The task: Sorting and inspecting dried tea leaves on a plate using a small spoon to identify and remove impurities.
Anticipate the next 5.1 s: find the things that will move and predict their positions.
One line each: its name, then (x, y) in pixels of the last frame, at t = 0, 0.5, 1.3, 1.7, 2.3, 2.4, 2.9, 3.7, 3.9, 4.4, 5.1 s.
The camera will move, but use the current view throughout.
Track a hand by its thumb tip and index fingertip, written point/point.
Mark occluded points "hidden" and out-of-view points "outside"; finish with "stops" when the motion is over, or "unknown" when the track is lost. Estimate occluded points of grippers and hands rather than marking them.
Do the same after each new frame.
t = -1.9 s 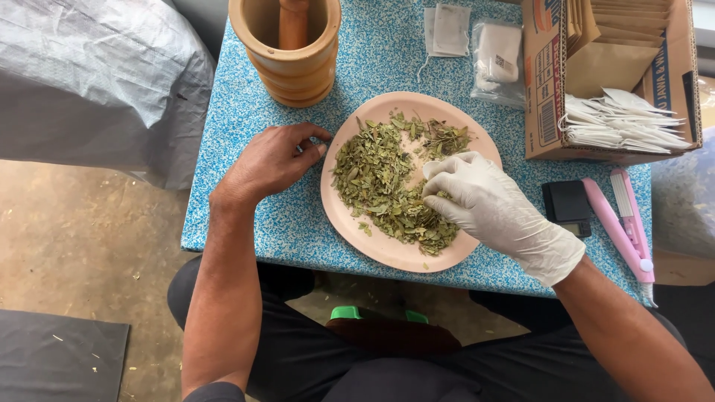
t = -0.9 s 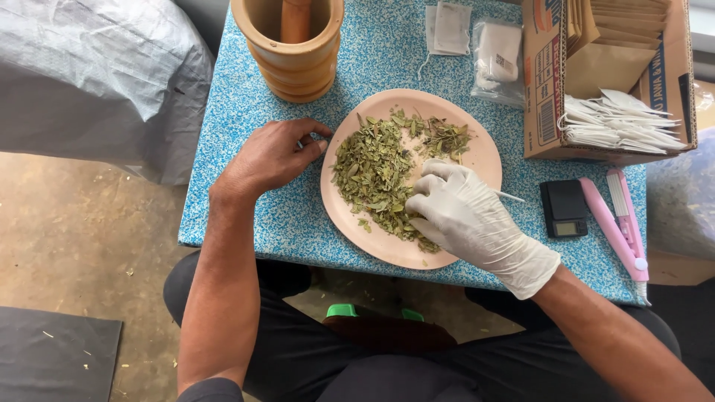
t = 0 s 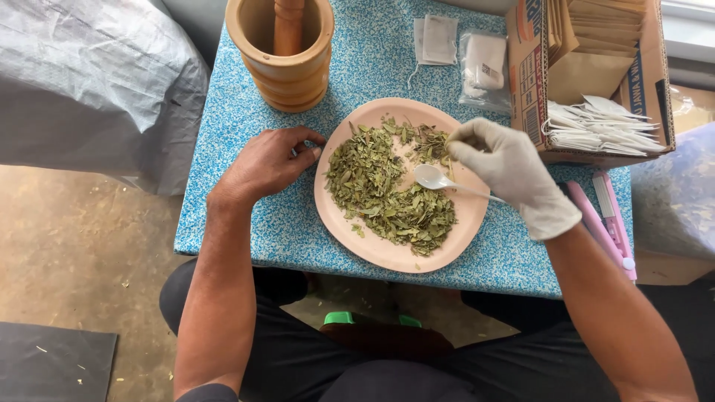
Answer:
right hand: (449, 149)/(445, 147) (424, 141)/(415, 145) (405, 198)/(413, 197) (414, 194)/(416, 197) (408, 195)/(407, 197) (405, 200)/(409, 194) (401, 189)/(406, 195) (439, 139)/(428, 129) (437, 175)/(421, 174) (433, 196)/(431, 192) (441, 138)/(439, 135)

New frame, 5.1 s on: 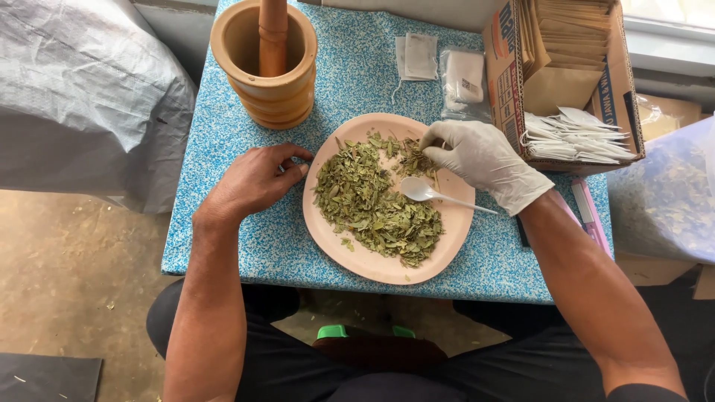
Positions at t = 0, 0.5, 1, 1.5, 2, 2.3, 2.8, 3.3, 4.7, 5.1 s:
right hand: (425, 151)/(423, 148) (427, 149)/(413, 134) (371, 238)/(363, 228) (375, 230)/(374, 226) (397, 192)/(391, 190) (430, 148)/(428, 141) (418, 136)/(411, 131) (346, 174)/(333, 166) (337, 180)/(323, 173) (346, 169)/(347, 165)

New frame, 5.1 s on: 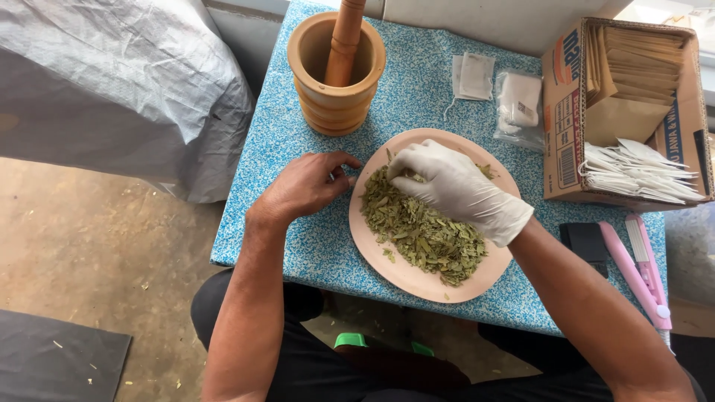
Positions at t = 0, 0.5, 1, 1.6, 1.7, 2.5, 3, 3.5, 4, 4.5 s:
small white plastic spoon: (518, 226) (518, 226) (518, 226) (505, 218) (506, 220) (462, 168) (488, 209) (505, 215) (569, 249) (662, 257)
left hand: (351, 179)/(361, 165) (354, 179)/(364, 164) (352, 174)/(361, 163) (354, 174)/(359, 170) (354, 174)/(359, 171) (354, 174)/(364, 168) (352, 174)/(363, 166) (355, 173)/(364, 168) (361, 176)/(358, 179) (367, 176)/(363, 190)
right hand: (396, 182)/(396, 178) (441, 158)/(441, 151) (474, 151)/(473, 150) (485, 223)/(496, 216) (486, 222)/(498, 218) (450, 167)/(452, 163) (455, 194)/(446, 194) (469, 198)/(454, 202) (503, 225)/(486, 221) (537, 228)/(529, 211)

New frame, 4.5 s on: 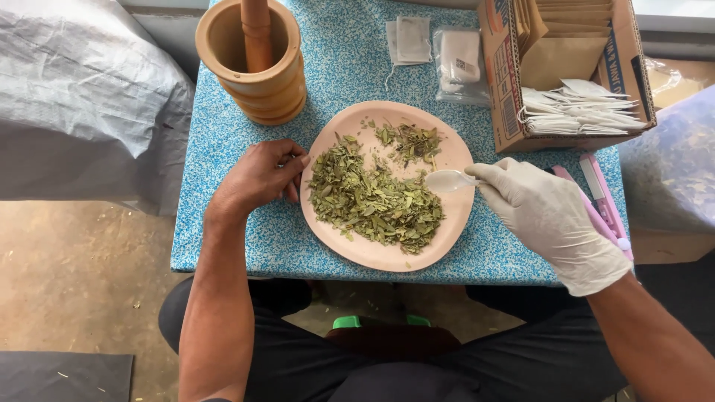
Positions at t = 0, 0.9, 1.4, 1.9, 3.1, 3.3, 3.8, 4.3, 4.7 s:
small white plastic spoon: (454, 180) (380, 140) (354, 214) (414, 205) (462, 193) (444, 198) (429, 184) (454, 222) (422, 205)
left hand: (308, 159)/(308, 173) (307, 179)/(310, 193) (308, 174)/(310, 189) (308, 173)/(307, 194) (310, 174)/(311, 195) (310, 175)/(313, 189) (308, 176)/(311, 191) (309, 173)/(308, 196) (308, 176)/(312, 191)
right hand: (482, 182)/(473, 166) (404, 135)/(394, 134) (392, 196)/(372, 204) (446, 191)/(428, 195) (496, 194)/(489, 202) (456, 196)/(460, 200) (461, 178)/(459, 187) (476, 218)/(482, 229) (436, 194)/(446, 205)

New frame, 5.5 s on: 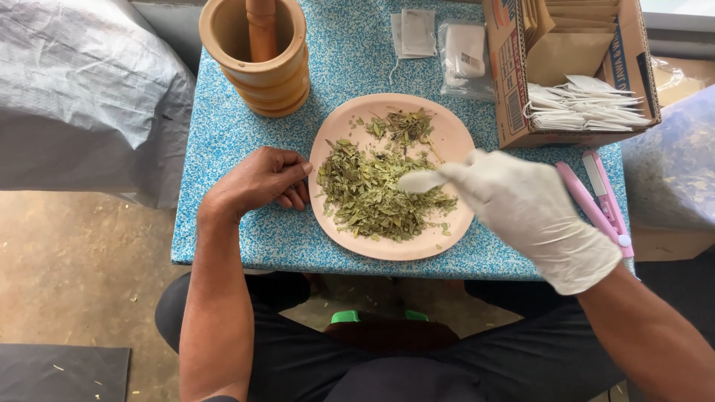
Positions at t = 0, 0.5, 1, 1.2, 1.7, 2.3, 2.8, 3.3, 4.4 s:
small white plastic spoon: (425, 180) (451, 177) (405, 188) (414, 180) (443, 185) (433, 208) (431, 191) (413, 239) (437, 188)
right hand: (457, 179)/(444, 170) (470, 179)/(465, 182) (434, 182)/(421, 182) (444, 176)/(431, 174) (472, 182)/(467, 177) (445, 197)/(449, 204) (461, 181)/(459, 188) (430, 224)/(425, 224) (459, 181)/(460, 178)

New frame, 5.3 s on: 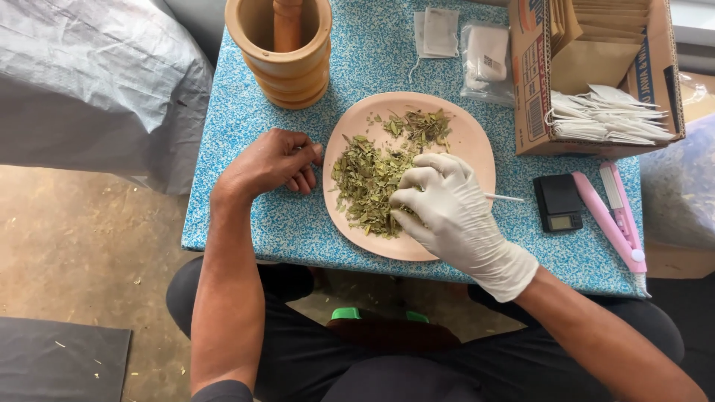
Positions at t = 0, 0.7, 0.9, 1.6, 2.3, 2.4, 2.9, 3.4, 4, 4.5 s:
right hand: (391, 209)/(394, 199) (399, 203)/(399, 198) (412, 198)/(410, 193) (387, 202)/(392, 196) (431, 127)/(436, 123) (435, 114)/(440, 109) (435, 102)/(430, 100) (390, 207)/(387, 196) (383, 206)/(385, 200) (420, 138)/(417, 131)

